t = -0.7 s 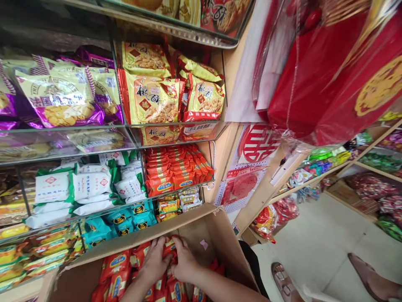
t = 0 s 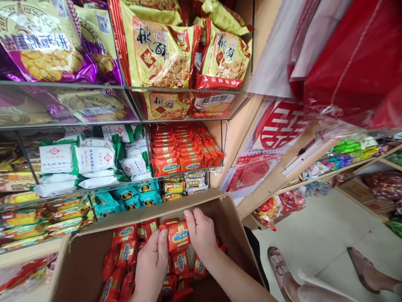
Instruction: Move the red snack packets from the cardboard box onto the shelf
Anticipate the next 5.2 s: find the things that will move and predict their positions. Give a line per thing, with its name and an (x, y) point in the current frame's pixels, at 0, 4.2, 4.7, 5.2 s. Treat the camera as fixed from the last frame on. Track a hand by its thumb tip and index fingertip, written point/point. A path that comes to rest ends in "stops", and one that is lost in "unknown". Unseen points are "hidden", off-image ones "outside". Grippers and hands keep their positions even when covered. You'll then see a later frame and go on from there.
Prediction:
red snack packet: (180, 263) (180, 263) (175, 256) (169, 249)
right hand: (188, 212)/(192, 226) (175, 237)/(177, 235) (180, 258)/(172, 252) (170, 242)/(172, 246)

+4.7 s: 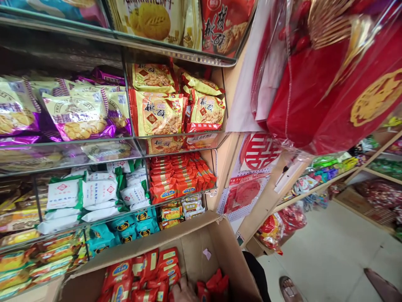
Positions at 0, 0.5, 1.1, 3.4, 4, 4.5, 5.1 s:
red snack packet: (174, 289) (171, 284) (175, 269) hidden hidden hidden hidden
red snack packet: hidden hidden hidden (166, 270) (166, 270) (177, 269) (171, 283)
right hand: (182, 298)/(174, 291) (171, 276)/(173, 281) (192, 245)/(189, 256) (168, 157)/(169, 156) (174, 267)/(167, 253) (175, 289)/(180, 264) (174, 259)/(178, 261)

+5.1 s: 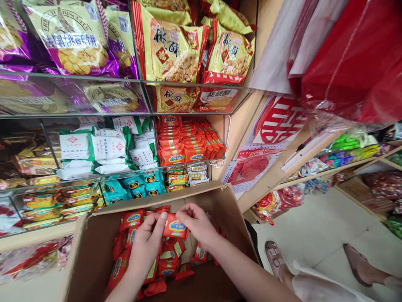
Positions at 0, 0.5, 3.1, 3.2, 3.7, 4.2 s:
red snack packet: (176, 226) (185, 224) (168, 123) stops
red snack packet: hidden hidden (175, 243) (175, 242) (172, 222) (177, 226)
right hand: (177, 212)/(181, 215) (198, 202)/(202, 219) (179, 262)/(175, 237) (177, 259)/(175, 232) (176, 212)/(181, 218) (188, 209)/(192, 220)

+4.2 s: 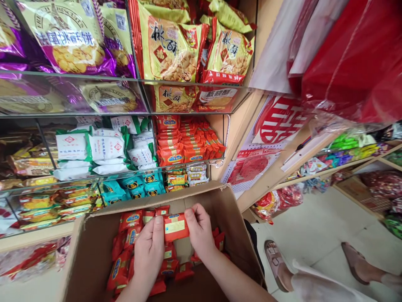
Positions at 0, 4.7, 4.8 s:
red snack packet: (176, 226) (166, 124) (166, 124)
left hand: (163, 218)/(166, 232) (173, 230)/(173, 223) (175, 223)/(176, 218)
right hand: (187, 209)/(191, 221) (188, 235)/(188, 223) (182, 230)/(183, 219)

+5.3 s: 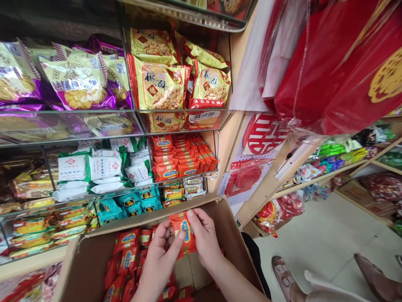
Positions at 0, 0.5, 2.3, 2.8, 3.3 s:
red snack packet: (183, 232) (177, 241) (166, 148) stops
left hand: (183, 233)/(177, 225) (163, 229)/(166, 234) unknown
right hand: (192, 212)/(188, 221) (186, 217)/(188, 228) (169, 147)/(175, 146) (177, 255)/(172, 246) (178, 265)/(175, 238)

